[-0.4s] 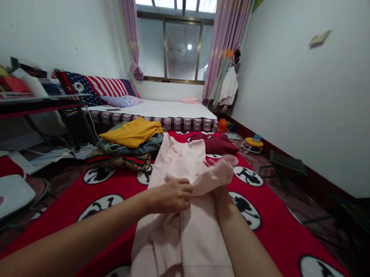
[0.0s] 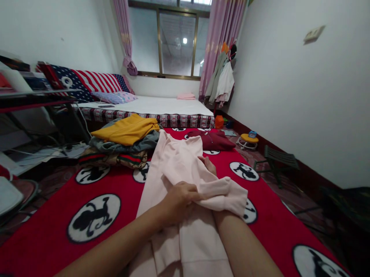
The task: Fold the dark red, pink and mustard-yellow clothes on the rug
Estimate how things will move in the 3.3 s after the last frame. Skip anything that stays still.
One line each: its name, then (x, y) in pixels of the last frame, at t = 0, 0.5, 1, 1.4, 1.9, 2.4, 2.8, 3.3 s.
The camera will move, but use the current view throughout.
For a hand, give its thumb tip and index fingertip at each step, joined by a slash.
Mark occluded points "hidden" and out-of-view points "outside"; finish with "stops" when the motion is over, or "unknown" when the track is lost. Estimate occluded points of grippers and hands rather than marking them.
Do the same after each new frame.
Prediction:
pale pink sweatshirt: (184, 181) (184, 191) (183, 186) (181, 193) (179, 205) (178, 202) (174, 195) (173, 190)
left hand: (195, 205)/(206, 192) (183, 191)/(184, 188) (180, 193)/(184, 187) (178, 187)/(182, 183) (186, 202)/(192, 184) (174, 239)/(196, 216) (150, 152)/(155, 148) (114, 136)/(119, 123)
right hand: (205, 157)/(198, 158) (194, 175)/(190, 167) (196, 175)/(191, 171) (195, 167)/(192, 160) (194, 171)/(193, 166) (190, 170)/(189, 165) (191, 164)/(193, 162) (187, 170)/(187, 161)

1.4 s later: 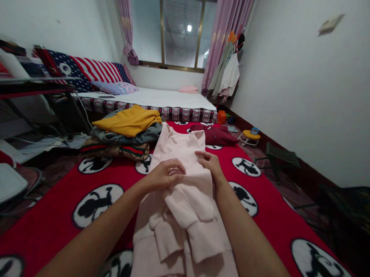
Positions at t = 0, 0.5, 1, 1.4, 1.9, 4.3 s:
pale pink sweatshirt: (184, 186) (182, 198) (181, 195) (177, 188) (176, 183) (181, 187)
left hand: (182, 181)/(186, 176) (190, 195)/(196, 178) (177, 230)/(200, 209) (154, 145)/(159, 141) (119, 126)/(124, 113) (170, 203)/(177, 196)
right hand: (198, 162)/(196, 154) (197, 165)/(196, 160) (193, 164)/(192, 160) (194, 159)/(196, 157) (190, 164)/(190, 156) (192, 158)/(189, 160)

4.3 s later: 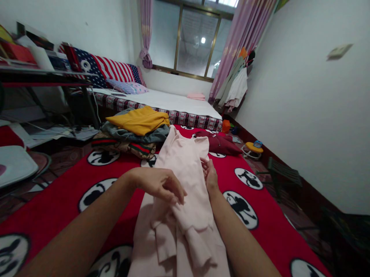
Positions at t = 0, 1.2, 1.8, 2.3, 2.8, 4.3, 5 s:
pale pink sweatshirt: (185, 189) (183, 172) (181, 184) (183, 193) (181, 195) (191, 154) (188, 157)
left hand: (176, 202)/(183, 196) (199, 213)/(207, 191) (197, 191)/(190, 163) (182, 169)/(184, 162) (186, 172)/(188, 170) (163, 144)/(164, 142) (181, 160)/(178, 151)
right hand: (196, 162)/(193, 164) (198, 143)/(199, 139) (191, 150)/(194, 142) (208, 181)/(201, 172) (204, 202)/(194, 199) (213, 160)/(210, 156) (202, 162)/(206, 157)

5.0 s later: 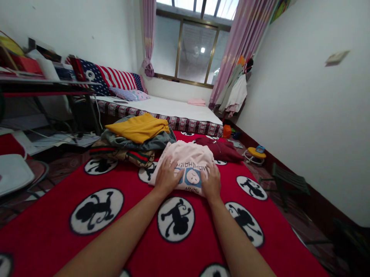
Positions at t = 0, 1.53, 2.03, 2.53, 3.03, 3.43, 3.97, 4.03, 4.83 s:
pale pink sweatshirt: (187, 165) (188, 158) (201, 135) (216, 143) (218, 145) stops
mustard-yellow long-sleeved top: (139, 127) (139, 127) (139, 127) (139, 127) (139, 127) (139, 127) (143, 127) (143, 126) (180, 189)
left hand: (180, 168)/(177, 159) (160, 157)/(161, 154) (162, 160)/(157, 154) (165, 161)/(159, 154) (165, 164)/(162, 155) (165, 169)/(170, 162) (137, 131)/(130, 128) (137, 131)/(130, 129) (149, 175)/(151, 171)
right hand: (202, 170)/(206, 164) (203, 164)/(206, 155) (213, 113)/(215, 112) (226, 128)/(232, 124) (204, 158)/(210, 150) (194, 177)/(197, 169) (197, 177)/(197, 172) (197, 177)/(197, 172) (230, 168)/(217, 169)

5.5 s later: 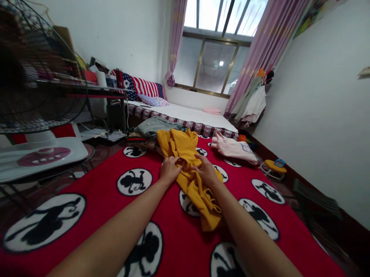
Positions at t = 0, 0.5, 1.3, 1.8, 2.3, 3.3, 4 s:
mustard-yellow long-sleeved top: (190, 171) (201, 174) (202, 180) (211, 172) (205, 177) (197, 178) (194, 174)
left hand: (181, 166)/(181, 159) (182, 160)/(178, 152) (185, 163)/(185, 164) (161, 131)/(169, 135) (183, 131)/(182, 126) (156, 167)/(154, 169) (171, 219)/(183, 223)
right hand: (191, 167)/(193, 158) (255, 166)/(256, 167) (214, 163)/(218, 167) (287, 143)/(281, 148) (241, 145)/(253, 140) (229, 146)/(228, 146) (206, 211)/(206, 202)

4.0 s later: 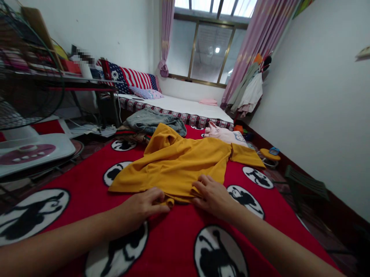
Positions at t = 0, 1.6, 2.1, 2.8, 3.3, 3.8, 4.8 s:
mustard-yellow long-sleeved top: (182, 164) (191, 206) (189, 202) (190, 196) (184, 208) (184, 208) (189, 192)
left hand: (158, 208)/(169, 212) (158, 176)/(165, 172) (174, 168)/(177, 155) (186, 162)/(186, 148) (177, 164)/(175, 155) (177, 163)/(176, 155) (173, 144)/(172, 132)
right hand: (193, 199)/(194, 190) (237, 193)/(228, 184) (210, 170)/(212, 167) (210, 157)/(217, 144) (215, 168)/(216, 162) (216, 168)/(217, 163) (217, 156)/(230, 152)

